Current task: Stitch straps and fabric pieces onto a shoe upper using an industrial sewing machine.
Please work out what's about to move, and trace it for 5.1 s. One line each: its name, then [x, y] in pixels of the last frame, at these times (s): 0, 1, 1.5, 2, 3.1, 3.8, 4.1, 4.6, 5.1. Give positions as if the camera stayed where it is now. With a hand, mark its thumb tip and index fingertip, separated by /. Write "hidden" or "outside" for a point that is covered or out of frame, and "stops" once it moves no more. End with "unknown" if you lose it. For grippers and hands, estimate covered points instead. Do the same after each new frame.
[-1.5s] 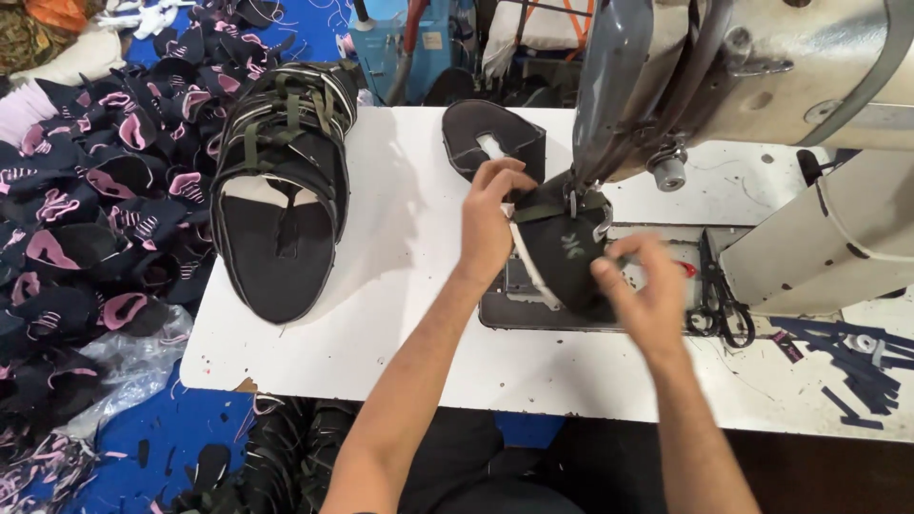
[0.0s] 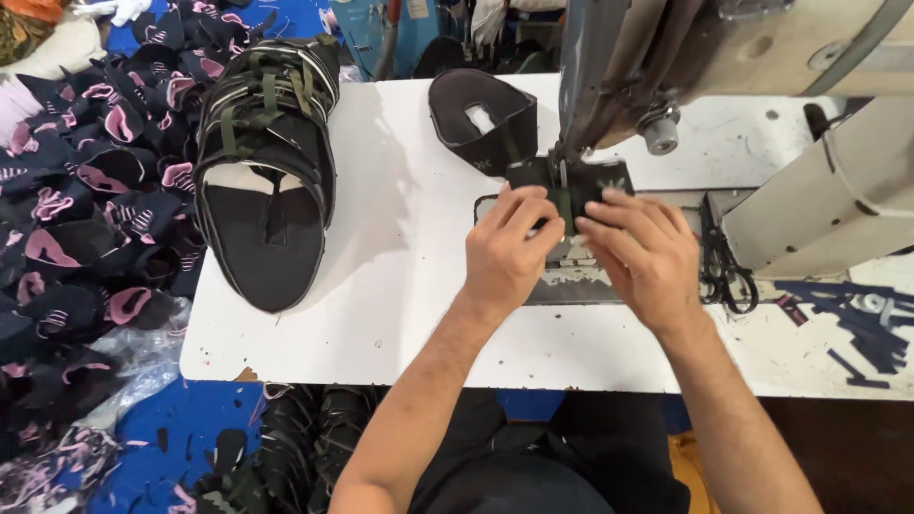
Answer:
black shoe upper with green strap: [571, 190] [575, 158] [546, 149] [546, 149] [546, 149] [546, 149] [546, 149] [567, 111] [544, 87]
black shoe upper with green strap: [267, 228] [267, 228] [271, 242] [264, 268] [574, 371] [575, 228] [587, 223] [571, 241] [571, 241]
red thread snips: [649, 243] [649, 243] [649, 243] [649, 243] [649, 243] [676, 208] [685, 197] [695, 184] hidden
left hand: [545, 226]/[553, 226] [546, 187]/[546, 190] [290, 278]/[223, 290] [255, 311]/[218, 318] [559, 357]/[544, 323] [548, 192]/[537, 187] [555, 165]/[545, 159] [573, 123]/[547, 63] [548, 102]/[504, 81]
right hand: [583, 241]/[584, 222] [912, 247]/outside [736, 296]/[733, 282] [589, 329]/[579, 315] [615, 331]/[613, 300] [604, 194]/[614, 195] [647, 181]/[637, 196] [704, 191]/[699, 192] [625, 158]/[628, 149]

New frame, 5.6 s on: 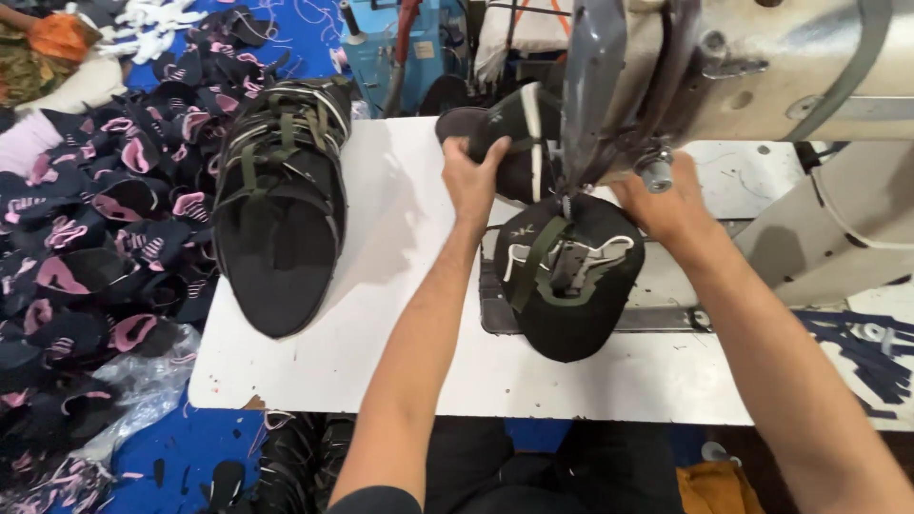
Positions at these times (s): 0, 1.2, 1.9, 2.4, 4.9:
black shoe upper with green strap: [568, 274] [568, 274] [561, 271] [559, 273] [535, 236]
left hand: [510, 153]/[476, 153] [476, 250]/[477, 245] [549, 266]/[555, 256] [539, 261]/[548, 254] [531, 222]/[485, 221]
right hand: [606, 180]/[610, 173] [642, 246]/[638, 233] [576, 238]/[583, 202] [570, 224]/[584, 202] unknown

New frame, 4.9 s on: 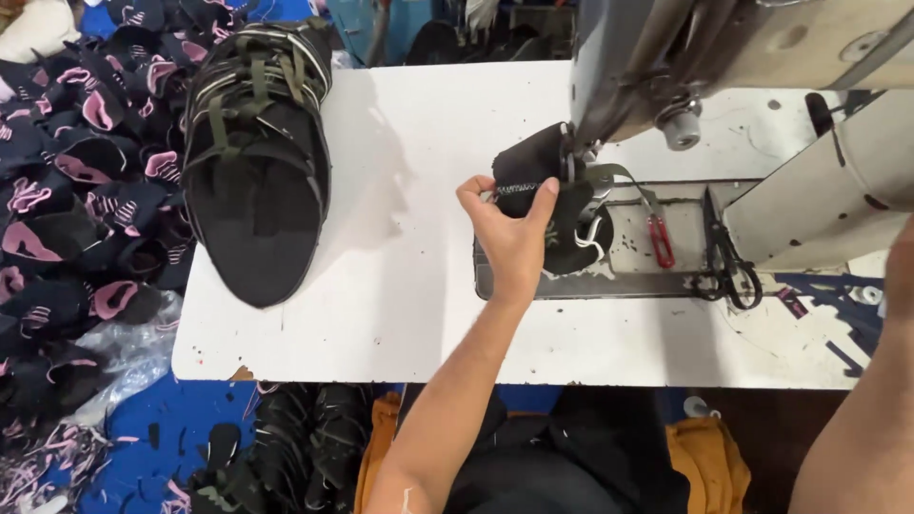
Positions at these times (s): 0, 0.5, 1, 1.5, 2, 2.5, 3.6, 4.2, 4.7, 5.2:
black shoe upper with green strap: [554, 200] [556, 210] [554, 208] [580, 219] [579, 196] [584, 162] [539, 202] [545, 189] stops
left hand: [551, 184]/[499, 182] [508, 202]/[487, 198] [503, 192]/[492, 162] [551, 239]/[555, 208] [548, 228]/[557, 203] [549, 196]/[553, 174] [558, 283]/[526, 248] [553, 212]/[558, 199] [550, 199]/[544, 196] [535, 197]/[518, 171]

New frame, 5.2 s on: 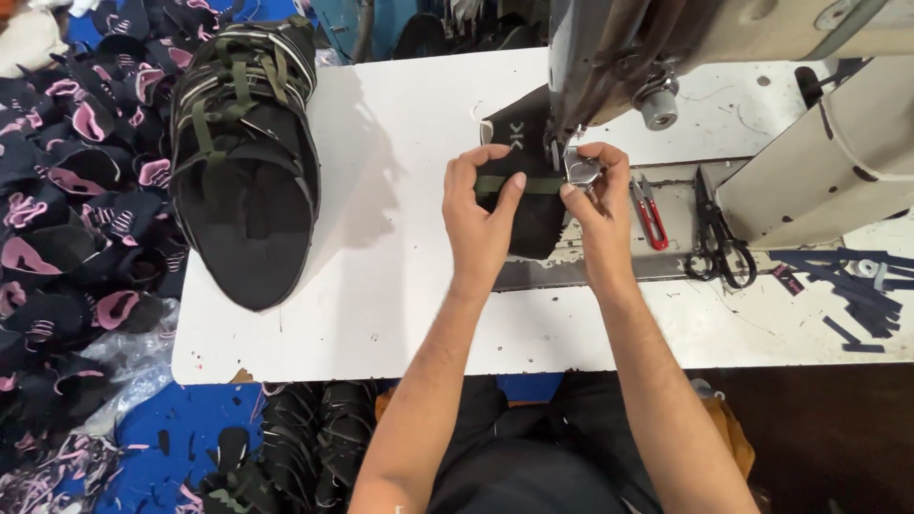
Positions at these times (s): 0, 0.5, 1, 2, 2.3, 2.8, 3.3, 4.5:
black shoe upper with green strap: [526, 174] [531, 165] [524, 167] [531, 161] [547, 201] [564, 218] [563, 212] [548, 201]
left hand: [520, 180]/[501, 155] [524, 162]/[509, 134] [517, 166]/[500, 139] [527, 101]/[527, 51] [517, 204]/[477, 147] [534, 219]/[524, 185] [543, 208]/[553, 204] [546, 212]/[554, 206]
right hand: [565, 192]/[586, 150] [611, 178]/[626, 145] [894, 187]/[876, 161] [554, 275]/[580, 227] [587, 177]/[595, 156] [584, 193]/[595, 154] [588, 195]/[601, 163] [581, 157]/[599, 143]

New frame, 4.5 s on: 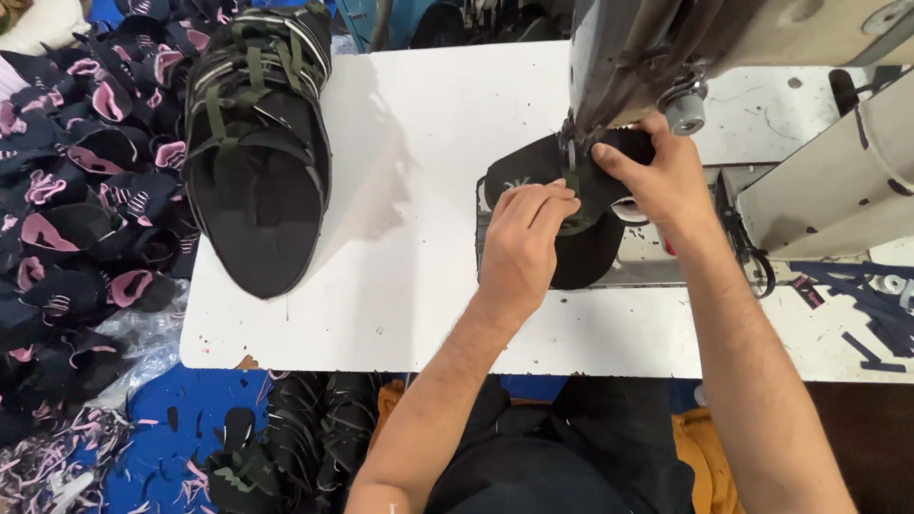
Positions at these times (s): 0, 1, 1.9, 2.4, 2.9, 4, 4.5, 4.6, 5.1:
black shoe upper with green strap: [564, 200] [584, 211] [569, 201] [568, 190] [569, 188] [584, 167] [575, 148] [556, 138] [556, 140]
left hand: [562, 212]/[571, 207] [552, 200]/[571, 175] [553, 181]/[555, 179] [548, 160]/[533, 156] [544, 157]/[534, 154] [554, 197]/[561, 201] [534, 158]/[541, 163] [526, 162]/[533, 164] [288, 258]/[221, 271]
right hand: [600, 155]/[619, 140] outside [599, 148]/[599, 132] [594, 143]/[587, 130] [595, 137]/[589, 128] [625, 214]/[585, 199] [902, 178]/[875, 174] outside/[903, 183] [742, 272]/[734, 257]

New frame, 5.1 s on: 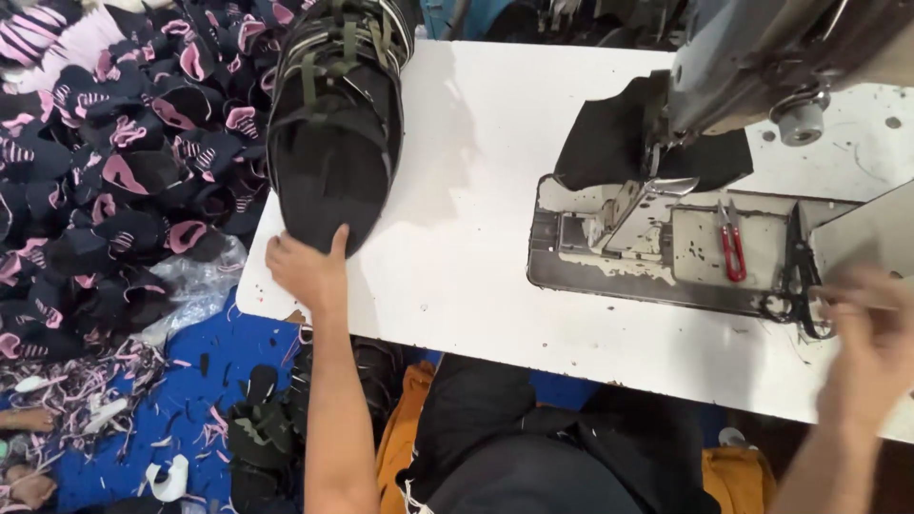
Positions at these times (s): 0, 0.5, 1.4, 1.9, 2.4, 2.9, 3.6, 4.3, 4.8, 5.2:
black shoe upper with green strap: [636, 143] [636, 143] [636, 143] [636, 143] [636, 143] [636, 143] [676, 75] [666, 64] [653, 41] [584, 15]
black shoe upper with green strap: [331, 178] [512, 257] [551, 238] [546, 238] [640, 397] [665, 232] [656, 225] [656, 225] [656, 225] [657, 232]
red thread snips: [731, 243] [731, 243] [731, 243] [731, 243] [731, 243] [740, 229] [748, 218] hidden hidden hidden
left hand: [343, 225]/[281, 227] [421, 252]/[396, 225] [560, 306]/[562, 278] [555, 278]/[545, 252] [644, 407]/[622, 336] [641, 200]/[629, 184] [645, 134]/[643, 95] [669, 103]/[652, 39] [659, 53]/outside [650, 196]/[686, 164]
right hand: [809, 303]/[803, 286] [628, 326]/[650, 273] [582, 326]/[594, 303] [603, 379]/[595, 371] [669, 382]/[675, 330] [683, 196]/[714, 183] [721, 248]/[751, 233] [721, 137]/[736, 106] [721, 120]/[719, 111] [750, 222]/[764, 198]

